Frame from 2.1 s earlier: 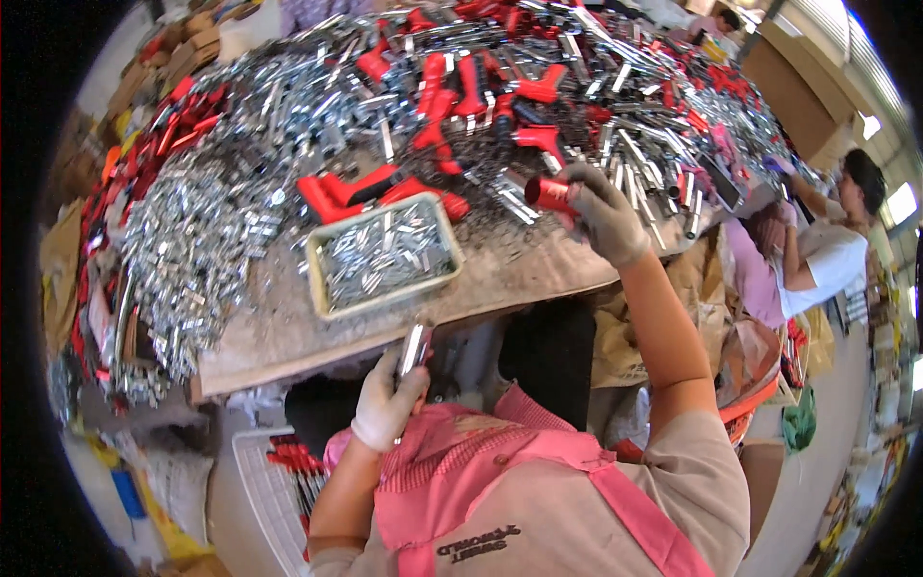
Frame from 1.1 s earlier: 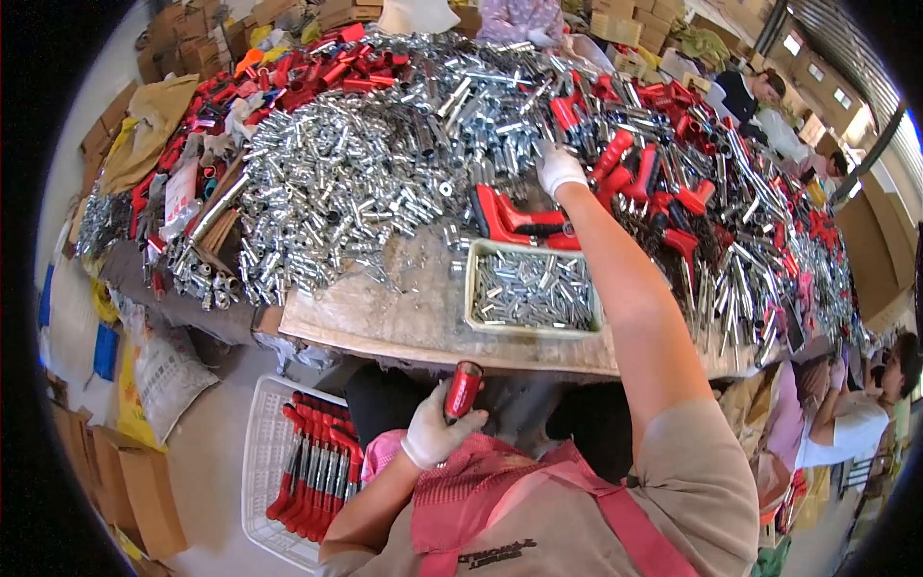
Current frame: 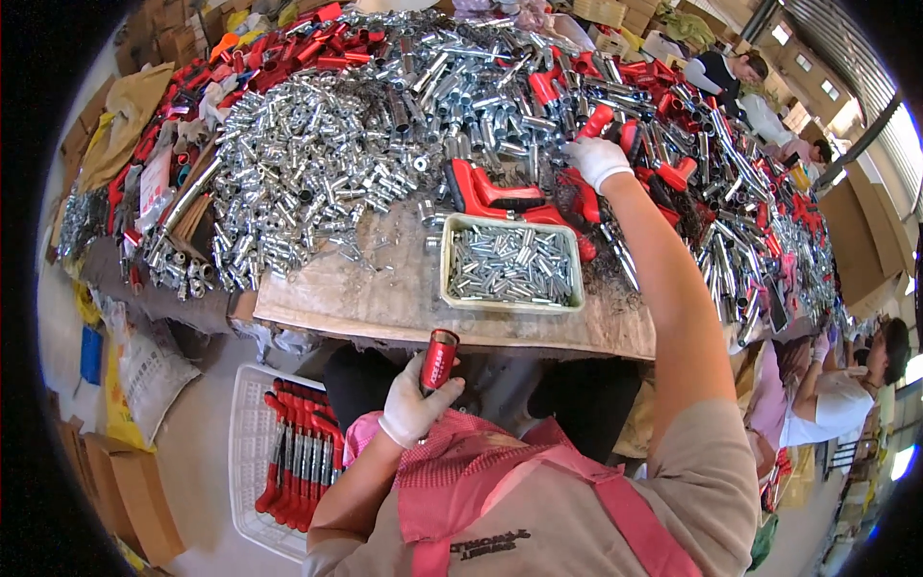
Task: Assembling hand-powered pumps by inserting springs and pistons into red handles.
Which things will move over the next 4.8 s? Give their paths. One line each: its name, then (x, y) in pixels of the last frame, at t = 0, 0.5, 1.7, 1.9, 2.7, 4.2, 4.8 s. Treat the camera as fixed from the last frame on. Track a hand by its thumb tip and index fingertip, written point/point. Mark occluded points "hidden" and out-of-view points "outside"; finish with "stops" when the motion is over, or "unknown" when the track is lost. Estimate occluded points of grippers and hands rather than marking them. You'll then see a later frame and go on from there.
slotted chrome barrel tube: hidden hidden hidden hidden hidden (380, 441) (380, 367)
red cylindrical sleeve: (438, 361) (458, 356) (495, 370) (516, 378) (478, 380) (486, 440) (496, 406)
dark coil spring: hidden (594, 160) (540, 347) (548, 364) (503, 343) hidden hidden
red pistol-grip handle: (646, 182) (646, 182) (646, 182) (646, 182) (656, 196) (547, 439) (541, 436)
left hand: (460, 387)/(449, 364) (479, 381)/(469, 357) (504, 405)/(495, 335) (523, 410)/(521, 351) (497, 400)/(482, 375) (470, 452)/(471, 428) (406, 372)/(308, 357)
right hand: (569, 160)/(570, 153) (598, 154)/(595, 145) (562, 349)/(550, 337) (560, 375)/(549, 363) (662, 192)/(664, 186) (541, 457)/(535, 444) (550, 411)/(506, 439)

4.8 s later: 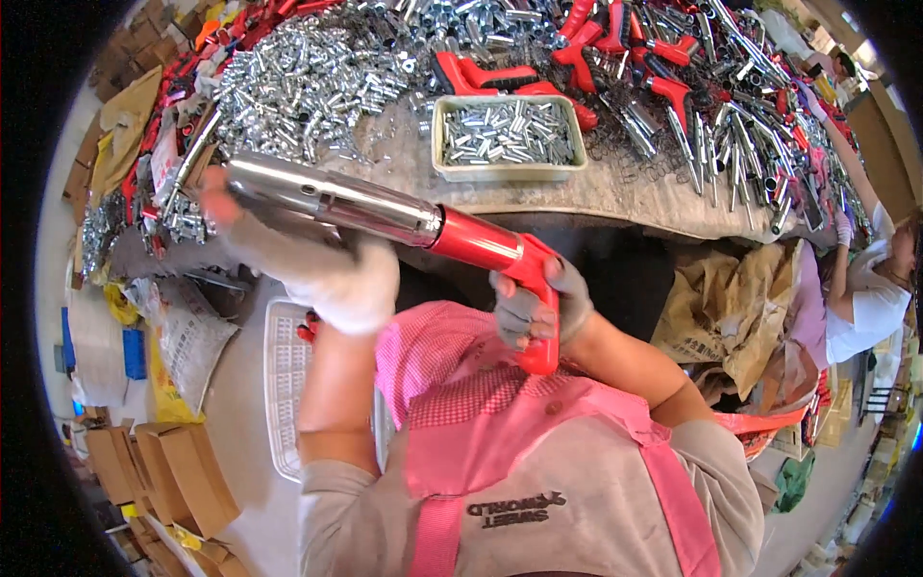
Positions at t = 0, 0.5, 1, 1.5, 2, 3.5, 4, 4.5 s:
slotted chrome barrel tube: (343, 201) (342, 226) (314, 222) (322, 198) (275, 215) (404, 266) (365, 256) (391, 265)
red cylindrical sleeve: (475, 239) (425, 240) (429, 259) (420, 248) (382, 261) hidden hidden hidden
red pistol-grip handle: (539, 288) (500, 259) (503, 303) (501, 279) (445, 310) (292, 329) hidden hidden
stepped chrome nozzle fitting: hidden hidden hidden hidden hidden (411, 228) (374, 214) (409, 218)
left hand: (366, 198)/(261, 178) (320, 182)/(338, 207) (292, 186)/(308, 210) (300, 171)/(333, 157) (278, 203)/(302, 202) (396, 289)/(404, 263) (361, 279)/(371, 259) (380, 288)/(396, 269)
right hand: (551, 262)/(505, 300) (510, 255)/(501, 232) (497, 304)/(475, 302) (475, 306)/(460, 287) (448, 289)/(419, 288) (429, 212)/(418, 204) (428, 115)/(432, 111) (436, 129)/(415, 90)

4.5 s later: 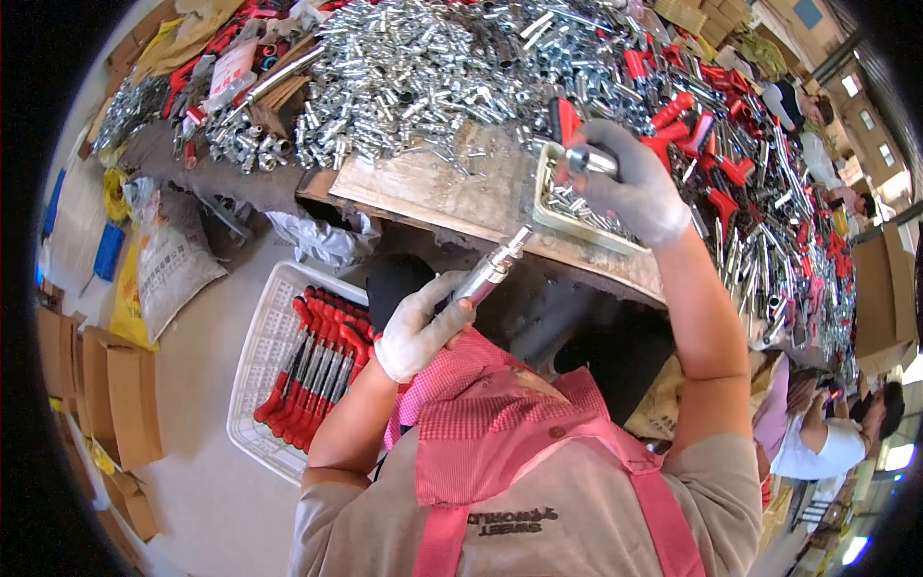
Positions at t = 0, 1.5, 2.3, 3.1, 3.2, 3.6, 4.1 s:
slotted chrome barrel tube: (479, 283) (559, 347) (564, 342) (505, 305) (504, 315) hidden hidden
red cylindrical sleeve: hidden hidden hidden (542, 332) (530, 334) (529, 381) hidden
red pistol-grip handle: hidden (452, 345) (452, 348) (593, 366) (573, 365) (543, 399) (510, 382)
chrome outer nozzle sleeve: (593, 162) (601, 340) (610, 332) (481, 287) (489, 301) hidden hidden
left hand: (468, 301)/(477, 288) (571, 358)/(575, 340) (570, 352)/(568, 339) (457, 237)/(457, 234) (464, 261)/(466, 272) (515, 363)/(516, 369) (503, 366)/(499, 371)
right hand: (578, 183)/(564, 139) (631, 329)/(621, 289) (647, 313)/(613, 276) (576, 385)/(585, 349) (566, 381)/(576, 351) (553, 403)/(560, 384) (541, 374)/(539, 367)

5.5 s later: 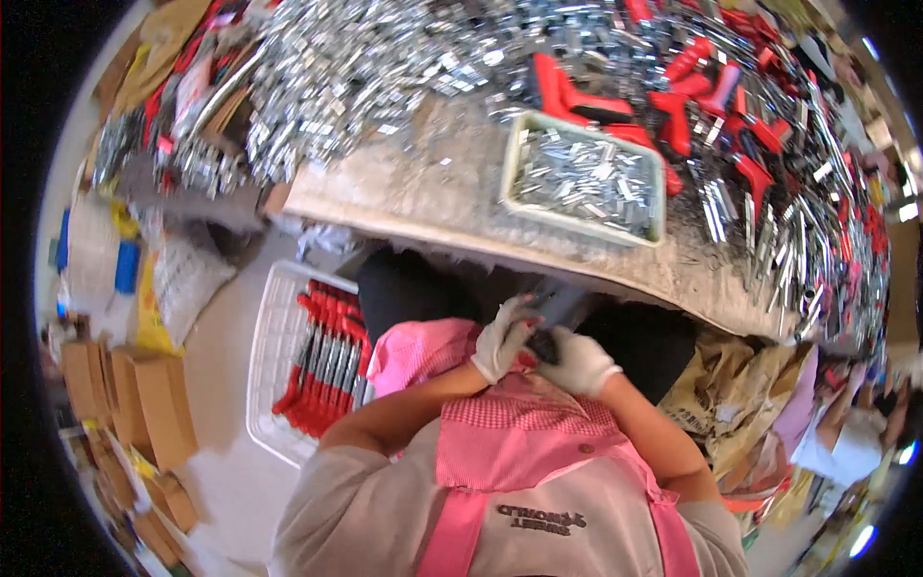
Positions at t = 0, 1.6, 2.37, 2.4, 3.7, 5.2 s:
red pistol-grip handle: (537, 348) (364, 336) hidden hidden hidden hidden
short chrome piston cylinder: hidden hidden hidden hidden (543, 249) (572, 267)
steel piston rod: hidden hidden hidden hidden (603, 300) (527, 282)
left hand: (533, 329)/(531, 303) (348, 319)/(326, 314) (529, 158)/(542, 140) (538, 128)/(552, 110) (493, 201)/(532, 200) (549, 285)/(555, 244)
right hand: (540, 365)/(550, 337) (667, 192)/(663, 179) (606, 75)/(614, 63) (609, 81)/(613, 70) (622, 336)/(622, 326) (594, 282)/(574, 242)

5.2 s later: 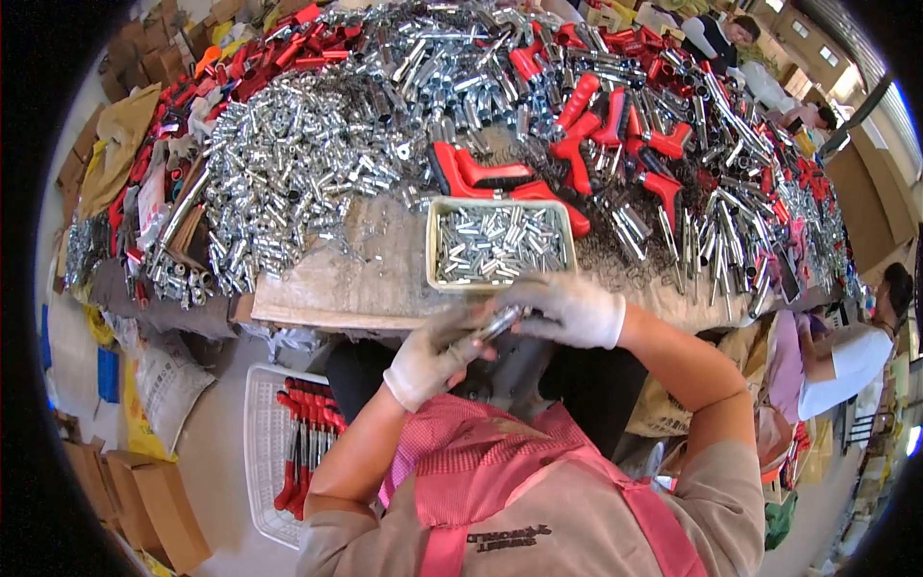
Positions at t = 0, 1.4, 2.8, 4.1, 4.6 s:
slotted chrome barrel tube: hidden (581, 253) (448, 334) (499, 370) (506, 379)
small steel pin: hidden hidden (515, 234) (512, 371) hidden
left hand: (482, 345)/(483, 309) (453, 333)/(467, 324) (425, 342)/(447, 346) (485, 393)/(494, 361) (490, 395)/(508, 372)
right hand: (518, 333)/(493, 304) (629, 225)/(610, 219) (530, 245)/(520, 236) (523, 378)/(501, 362) (526, 380)/(504, 343)

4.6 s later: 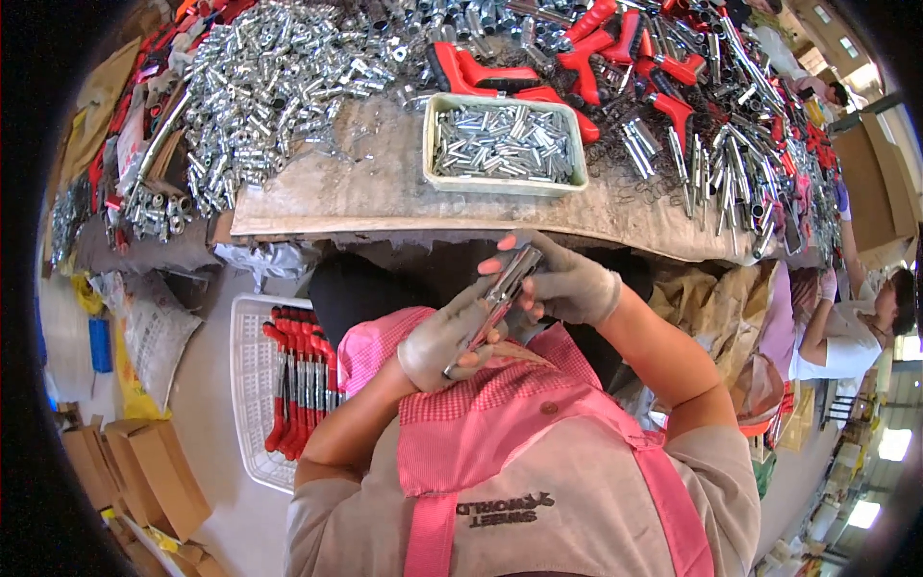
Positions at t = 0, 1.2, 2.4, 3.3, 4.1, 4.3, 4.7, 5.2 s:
slotted chrome barrel tube: (505, 287) (506, 287) (509, 287) (465, 250) (503, 256) (510, 256) (541, 266) (506, 267)
red cylindrical sleeve: hidden hidden hidden hidden hidden (772, 193) (633, 235) (613, 226)
left hand: (487, 304)/(506, 281) (483, 297)/(507, 294) (493, 305)/(508, 275) (456, 247)/(475, 257) (493, 254)/(505, 262) (512, 260)/(518, 260) (538, 294)/(532, 268) (504, 295)/(501, 263)
right hand: (529, 287)/(503, 247) (563, 213)/(556, 211) (523, 287)/(535, 280) (748, 204)/(764, 185) (744, 201)/(759, 202) (762, 191)/(773, 188) (641, 255)/(646, 209) (605, 242)/(610, 201)

